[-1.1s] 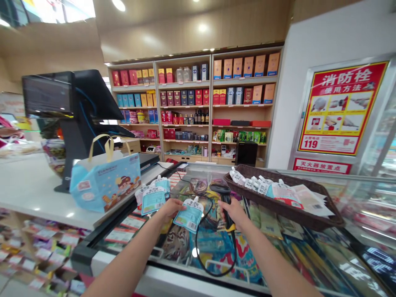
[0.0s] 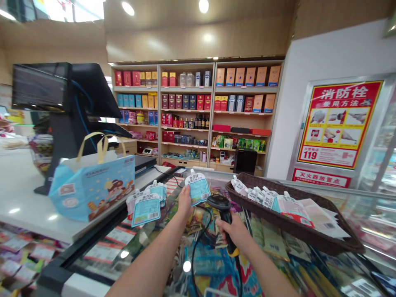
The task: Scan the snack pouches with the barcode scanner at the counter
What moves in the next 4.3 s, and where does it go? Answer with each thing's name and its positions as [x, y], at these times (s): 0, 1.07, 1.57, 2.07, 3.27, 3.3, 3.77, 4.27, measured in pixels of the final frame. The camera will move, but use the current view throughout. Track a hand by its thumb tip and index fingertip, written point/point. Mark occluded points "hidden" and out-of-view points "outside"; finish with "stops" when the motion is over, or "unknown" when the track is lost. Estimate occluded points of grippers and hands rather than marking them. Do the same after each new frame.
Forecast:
black and yellow barcode scanner: [225, 218] [224, 218] [260, 203] [315, 214] [232, 207] [232, 207] [236, 209] [232, 211]
blue spouted snack pouch: [198, 188] [197, 187] [232, 180] hidden [287, 203] stops
blue spouted snack pouch: [146, 209] [146, 209] [146, 209] [146, 209] [173, 214] [175, 213] [178, 215] hidden
left hand: [191, 183]/[192, 183] [191, 181]/[192, 182] [221, 177]/[223, 177] unknown
right hand: [215, 219]/[221, 217] [215, 222]/[219, 221] [247, 203]/[252, 202] [297, 208]/[304, 211] [222, 208]/[228, 209] [222, 208]/[228, 209] [226, 211]/[232, 210] [222, 214]/[227, 211]

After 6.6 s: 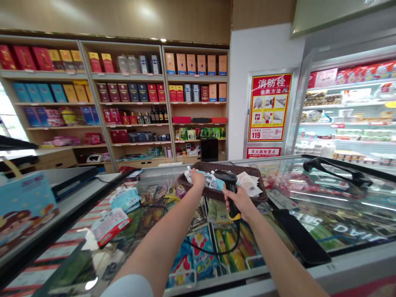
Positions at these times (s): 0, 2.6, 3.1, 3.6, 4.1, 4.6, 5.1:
black and yellow barcode scanner: [231, 189] [167, 218] [203, 190] [229, 186] [207, 190] [171, 204] [174, 210]
red and white spouted snack pouch: [110, 225] hidden [179, 174] [199, 171] [192, 180] stops
right hand: [220, 190]/[226, 190] [156, 223]/[164, 220] [192, 193]/[197, 190] [218, 187]/[224, 189] [197, 191]/[203, 191] [158, 208]/[169, 207] [163, 216]/[172, 213]

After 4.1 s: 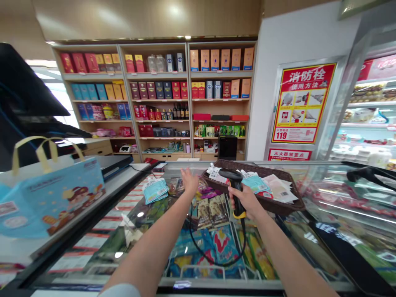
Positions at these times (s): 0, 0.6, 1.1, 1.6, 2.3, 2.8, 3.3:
black and yellow barcode scanner: [236, 187] [199, 197] [201, 203] [196, 208] [197, 209] [215, 194] [262, 187]
blue spouted snack pouch: [155, 189] [157, 187] [156, 191] [172, 185] [171, 187] [187, 179] hidden
left hand: [195, 175]/[188, 168] [161, 193]/[142, 188] [150, 189]/[150, 190] [162, 185]/[164, 186] [163, 187]/[165, 189] [179, 177]/[179, 177] unknown
right hand: [226, 188]/[230, 188] [188, 199]/[196, 199] [191, 207]/[199, 205] [187, 215]/[193, 211] [188, 214]/[194, 211] [205, 197]/[211, 196] [251, 186]/[257, 191]

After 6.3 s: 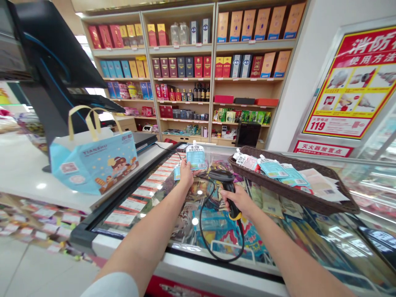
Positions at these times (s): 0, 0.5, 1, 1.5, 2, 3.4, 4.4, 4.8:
black and yellow barcode scanner: [228, 187] [262, 173] [310, 181] [262, 173] [227, 179] [225, 188] [342, 189] [344, 194]
blue spouted snack pouch: [196, 158] [233, 149] [257, 158] [287, 169] [287, 169] [287, 169] hidden hidden
blue spouted snack pouch: [178, 172] [178, 172] [178, 172] [178, 172] [185, 169] [194, 162] [291, 165] [305, 175]
left hand: [190, 162]/[189, 157] [226, 154]/[225, 149] unknown
right hand: [219, 192]/[222, 191] [252, 174]/[255, 174] [295, 180]/[298, 181] [252, 173]/[255, 173] [218, 180]/[223, 182] [216, 191]/[220, 191] [322, 186]/[326, 190] [328, 189]/[330, 193]

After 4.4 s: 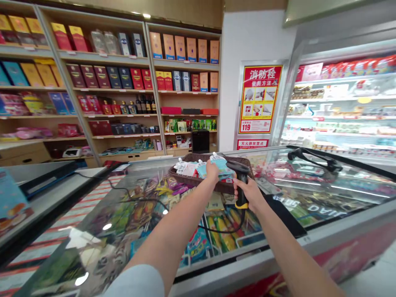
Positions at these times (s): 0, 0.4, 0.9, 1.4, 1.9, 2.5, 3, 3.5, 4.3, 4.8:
black and yellow barcode scanner: [241, 178] [246, 181] [248, 185] [248, 187] [251, 186] [251, 186] [250, 187] stops
blue spouted snack pouch: [220, 166] [229, 172] [229, 172] [229, 172] [229, 172] hidden hidden hidden hidden hidden
left hand: [215, 162]/[214, 158] [220, 174]/[216, 163] [213, 179]/[208, 168] [209, 182]/[201, 173] [205, 180]/[199, 179] [183, 164]/[181, 164] [213, 184]/[209, 178] [194, 174]/[197, 170] [208, 172]/[210, 171] [209, 178]/[203, 180]
right hand: [230, 180]/[236, 181] [236, 180]/[241, 182] [239, 186]/[244, 188] [239, 186]/[244, 187] [241, 184]/[246, 187] [242, 185]/[245, 189] [241, 186]/[245, 188] stops

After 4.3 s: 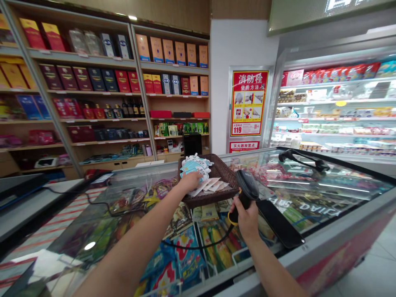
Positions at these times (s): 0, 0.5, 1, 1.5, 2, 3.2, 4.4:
black and yellow barcode scanner: [244, 196] [243, 195] [243, 195] [228, 186] [214, 197] [173, 210] [96, 235]
flat pale pink and white snack packet: [199, 188] [200, 187] [193, 178] [187, 170] [187, 170] [148, 185] [64, 216]
left hand: [201, 180]/[203, 178] [202, 186]/[195, 189] unknown
right hand: [235, 196]/[237, 198] [235, 195]/[237, 194] [235, 194]/[239, 191] [223, 187]/[224, 185] [206, 200]/[210, 199] [163, 213]/[170, 216] [72, 247]/[92, 238]

